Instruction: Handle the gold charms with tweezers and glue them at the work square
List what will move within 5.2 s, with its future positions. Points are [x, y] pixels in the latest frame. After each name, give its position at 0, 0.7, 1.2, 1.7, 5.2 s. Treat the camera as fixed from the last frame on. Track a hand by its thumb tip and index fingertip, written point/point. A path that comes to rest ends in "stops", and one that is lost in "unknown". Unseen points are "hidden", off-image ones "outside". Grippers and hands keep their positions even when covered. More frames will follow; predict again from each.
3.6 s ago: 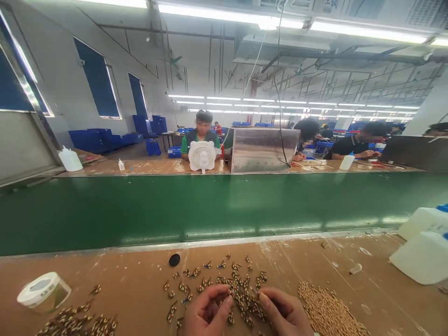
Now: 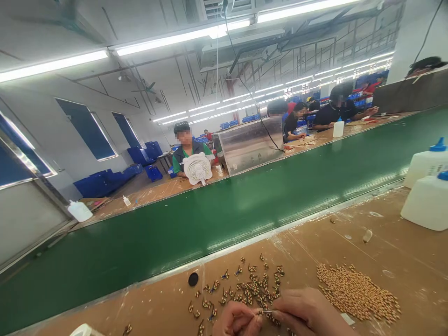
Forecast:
metal tweezers: [272, 312] [274, 314] [276, 309] [278, 307] [274, 335]
right hand: [271, 309]/[280, 329] [272, 312]/[273, 327] [278, 312]/[275, 320] [277, 307]/[273, 311] outside/[260, 334]

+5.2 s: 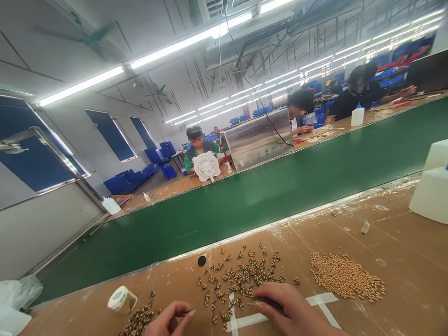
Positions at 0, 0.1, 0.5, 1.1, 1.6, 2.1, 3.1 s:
metal tweezers: [262, 301] [260, 296] [294, 252] [327, 266] [323, 269] [282, 297] [298, 307]
right hand: [257, 303]/[251, 300] [257, 299]/[250, 294] [293, 258]/[285, 250] [324, 267]/[332, 273] [319, 269]/[328, 273] [281, 303]/[284, 299] [288, 307]/[288, 303]

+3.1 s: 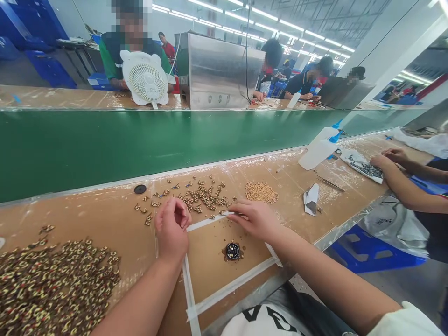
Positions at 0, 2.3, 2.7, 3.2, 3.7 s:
white glue bottle with blue nozzle: [317, 154] [308, 149] [283, 215] [273, 236] [270, 230]
metal tweezers: [234, 214] [291, 204] hidden hidden hidden
left hand: [175, 197]/[182, 211] [209, 197]/[204, 210] [198, 197]/[200, 209] stops
right hand: [228, 214]/[226, 213] [304, 153]/[308, 145] [289, 232]/[277, 205] [287, 248]/[271, 227] [284, 243]/[272, 224]

